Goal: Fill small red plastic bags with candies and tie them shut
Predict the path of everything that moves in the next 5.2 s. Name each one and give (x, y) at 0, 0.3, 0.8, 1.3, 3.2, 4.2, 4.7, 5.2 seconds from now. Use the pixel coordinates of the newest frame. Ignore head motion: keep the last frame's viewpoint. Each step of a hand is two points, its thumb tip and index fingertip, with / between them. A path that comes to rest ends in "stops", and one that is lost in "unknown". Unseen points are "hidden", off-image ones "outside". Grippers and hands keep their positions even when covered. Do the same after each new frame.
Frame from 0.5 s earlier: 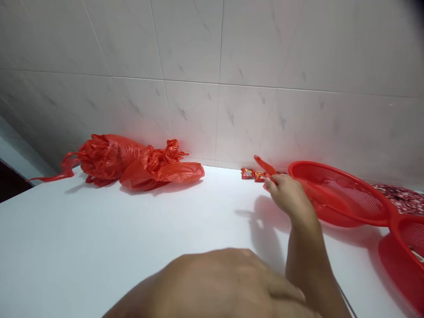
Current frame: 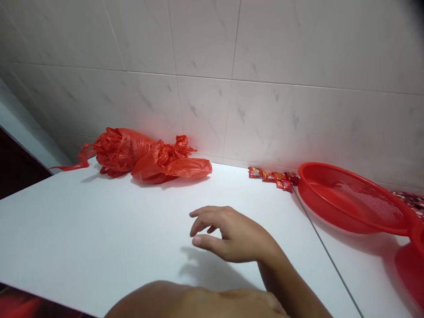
small red plastic bag: (188, 168) (188, 168) (194, 167) (189, 169) (250, 192) (266, 196) (263, 203) (258, 211)
right hand: (192, 246)/(190, 245) (217, 234)/(212, 229) (302, 213)/(289, 200) (296, 212)/(285, 201) (256, 207)/(259, 202) (275, 204)/(280, 194) unknown

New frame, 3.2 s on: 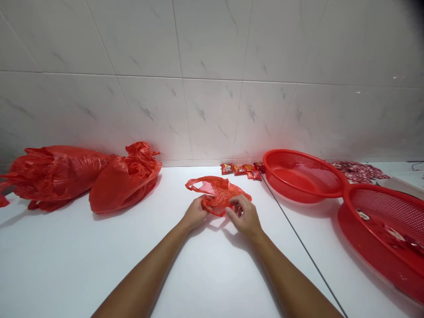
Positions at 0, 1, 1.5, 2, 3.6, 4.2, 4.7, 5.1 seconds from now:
small red plastic bag: (219, 194) (234, 195) (231, 203) (227, 212) (221, 198) (216, 206) (214, 207) (223, 204)
left hand: (214, 209)/(213, 203) (205, 193)/(217, 204) (223, 216)/(223, 197) (227, 226)/(231, 202) (222, 212)/(229, 207) (214, 214)/(209, 220) (214, 215)/(209, 219) (218, 214)/(215, 215)
right hand: (226, 208)/(229, 203) (245, 200)/(249, 189) unknown

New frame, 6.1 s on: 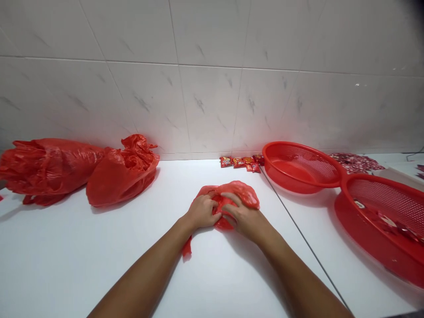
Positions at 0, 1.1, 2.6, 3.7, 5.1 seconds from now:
small red plastic bag: (227, 200) (216, 190) (210, 224) (205, 222) (206, 208)
large red colander basket: (384, 223) (409, 232) (245, 158) (216, 166) hidden
bunch of wrapped candies: (387, 222) (406, 233) (252, 171) (221, 186) (206, 205)
left hand: (220, 213)/(214, 218) (214, 200)/(206, 189) (200, 239)/(206, 210) (188, 213)/(187, 197) (196, 208)/(190, 193)
right hand: (229, 214)/(226, 211) (366, 209)/(332, 202) (258, 197)/(245, 196) (229, 213)/(227, 202) unknown

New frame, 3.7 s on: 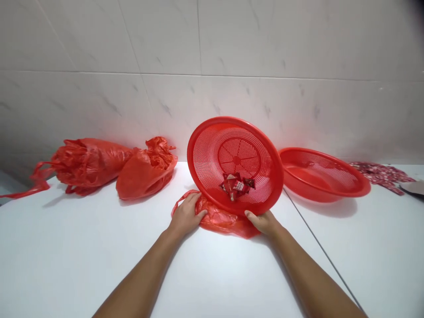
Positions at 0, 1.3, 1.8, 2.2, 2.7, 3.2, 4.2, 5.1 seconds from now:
small red plastic bag: (220, 219) (220, 206) (220, 204) (222, 204) (219, 205) (220, 204) (223, 206) (227, 205)
large red colander basket: (235, 166) hidden outside (404, 234) stops
dark red wrapped candy: hidden (243, 236) (243, 236) (243, 236) (244, 234) (245, 201) hidden hidden
bunch of wrapped candies: (237, 185) (220, 203) (220, 203) (220, 203) (220, 203) (220, 203) (225, 205) (232, 205)
left hand: (204, 209)/(203, 194) (212, 205)/(205, 191) (211, 203)/(206, 192) (210, 202)/(206, 190) (207, 201)/(205, 192) (194, 194)/(190, 190) (173, 185)/(185, 179) (213, 211)/(192, 185)

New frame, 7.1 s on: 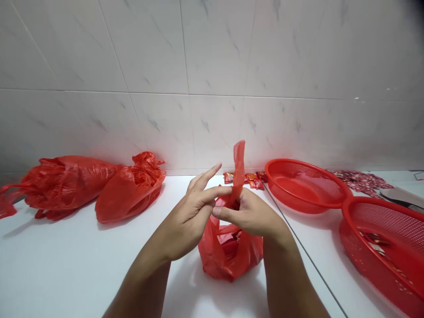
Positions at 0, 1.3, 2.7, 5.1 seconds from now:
small red plastic bag: (230, 249) (216, 244) (219, 233) hidden
left hand: (215, 202)/(233, 188) (220, 195)/(227, 189) (215, 193)/(213, 201) unknown
right hand: (212, 211)/(218, 209) (235, 199)/(218, 205) (227, 216)/(228, 219) (238, 200)/(237, 199)

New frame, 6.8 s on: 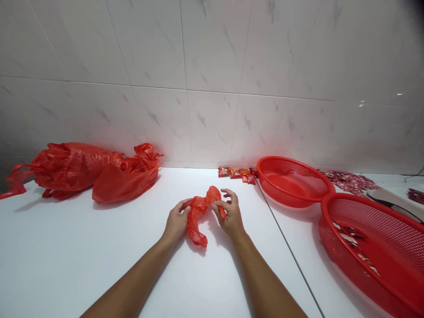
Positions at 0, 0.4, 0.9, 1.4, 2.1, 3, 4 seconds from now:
small red plastic bag: (201, 212) (191, 211) (207, 210) (208, 212) (201, 213) (203, 219) (202, 215)
left hand: (192, 205)/(193, 200) (166, 198)/(164, 193) (179, 216)/(189, 211) (186, 210)/(195, 203) (200, 219)/(200, 211) (205, 235)/(199, 212) (201, 234)/(196, 210)
right hand: (214, 206)/(212, 206) (223, 201)/(221, 200) (233, 200)/(230, 195) (239, 195)/(235, 193) (230, 200)/(227, 193) (218, 219)/(216, 217) (214, 224)/(217, 204)

